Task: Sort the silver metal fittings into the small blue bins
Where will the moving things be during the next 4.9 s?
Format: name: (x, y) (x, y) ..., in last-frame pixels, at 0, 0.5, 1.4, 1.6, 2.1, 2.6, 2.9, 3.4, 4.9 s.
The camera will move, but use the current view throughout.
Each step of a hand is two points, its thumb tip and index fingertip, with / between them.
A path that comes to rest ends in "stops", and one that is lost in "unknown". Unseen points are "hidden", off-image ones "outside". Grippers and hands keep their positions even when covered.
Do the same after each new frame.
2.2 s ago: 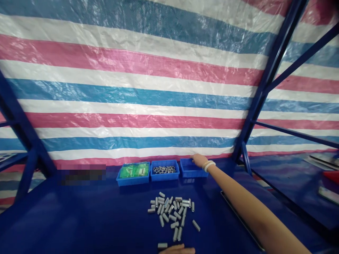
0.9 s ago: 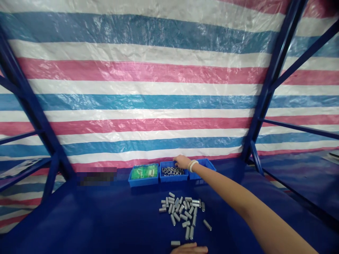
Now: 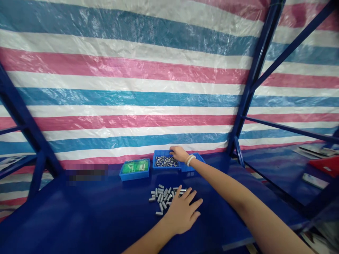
small blue plastic bin: (166, 161) (168, 172) (166, 184) (167, 184) (167, 183) (167, 181) (167, 179) (168, 179) (167, 164)
pile of silver metal fittings: (166, 162) (168, 172) (166, 189) (166, 193) (163, 199) (162, 199) (165, 200) stops
left hand: (201, 215)/(204, 201) (195, 231)/(202, 215) (192, 227)/(201, 219) (192, 228)/(200, 219) (192, 228)/(202, 221) (192, 228)/(201, 222) (192, 228)/(201, 222) (192, 229)/(202, 221) (192, 231)/(197, 229)
right hand: (169, 155)/(169, 151) (173, 161)/(172, 162) (182, 180)/(173, 175) (182, 183)/(173, 177) (181, 188)/(172, 181) (182, 189)/(173, 182) (182, 189)/(173, 180) (186, 191)/(174, 182) (168, 159)/(167, 156)

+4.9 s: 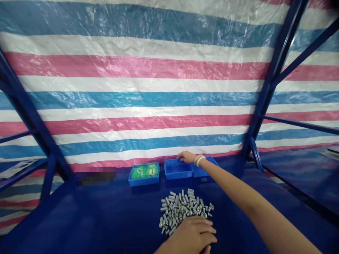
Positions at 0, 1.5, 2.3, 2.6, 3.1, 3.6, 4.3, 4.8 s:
small blue plastic bin: (144, 174) (144, 176) (149, 190) (149, 193) (144, 199) (143, 198) (143, 195) (143, 193)
bunch of small green plastic bags: (145, 171) (144, 173) (149, 190) (149, 194) (148, 203) (148, 216) (146, 224) (145, 230)
left hand: (212, 248)/(217, 244) outside outside outside outside outside outside outside
right hand: (177, 162)/(176, 159) (145, 166)/(145, 163) (148, 176)/(148, 173) (153, 176)/(150, 178) (152, 183)/(150, 185) (151, 187)/(150, 189) (151, 191)/(151, 192) (152, 192)/(155, 196)

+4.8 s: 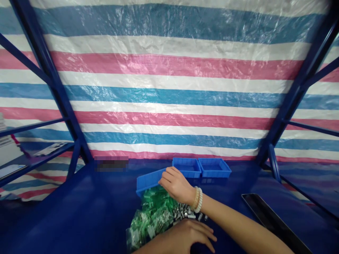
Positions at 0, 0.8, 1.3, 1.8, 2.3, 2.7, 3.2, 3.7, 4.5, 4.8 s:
small blue plastic bin: (153, 181) (151, 180) (153, 173) (155, 156) (157, 164) (158, 169) (157, 167) (160, 164) stops
left hand: outside outside outside outside (205, 250)/outside (207, 248)/(218, 253) (207, 250)/outside (207, 247)/(211, 250) unknown
right hand: (160, 183)/(163, 187) (159, 184)/(162, 189) (162, 176)/(163, 181) (157, 149)/(157, 146) unknown

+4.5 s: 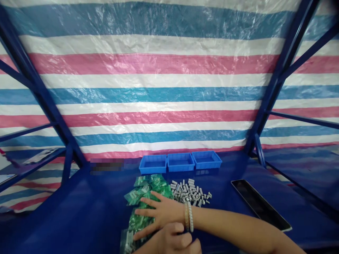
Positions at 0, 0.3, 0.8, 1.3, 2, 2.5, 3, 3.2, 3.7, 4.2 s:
bunch of small green plastic bags: (146, 206) (148, 204) (148, 196) (155, 193) (165, 189) (171, 187) stops
right hand: (148, 234)/(134, 236) (144, 241)/(135, 234) (153, 216)/(152, 216) (186, 196)/(181, 180) (184, 215)/(175, 183) (204, 197)/(193, 174) (186, 227)/(182, 183) (188, 203)/(188, 176) (190, 189)/(187, 176) (200, 171)/(195, 166)

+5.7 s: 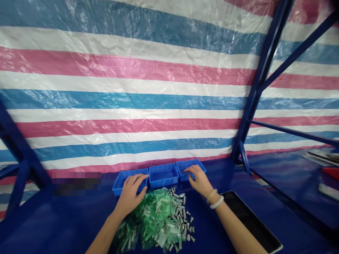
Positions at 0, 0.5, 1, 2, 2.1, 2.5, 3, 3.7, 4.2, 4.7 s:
silver metal fitting: hidden (181, 194) (173, 193) (189, 158) (189, 165) stops
silver metal fitting: hidden hidden hidden (184, 197) (184, 197) (186, 196) (173, 199) (176, 193) (191, 168) hidden
left hand: (144, 186)/(149, 178) (146, 182)/(153, 179) (169, 199)/(169, 198) (162, 199)/(164, 196) (163, 199)/(164, 196) (166, 202)/(168, 201) (172, 204)/(172, 206) (173, 221)/(181, 219) (153, 190)/(159, 184) (143, 186)/(147, 178)
right hand: (190, 178)/(182, 175) (181, 194)/(180, 196) (168, 202)/(174, 199) (193, 166)/(190, 160) (194, 170)/(189, 163) (188, 199)/(184, 200) (172, 207)/(173, 205) (177, 198)/(176, 196) (196, 174)/(188, 168) (190, 182)/(182, 176)

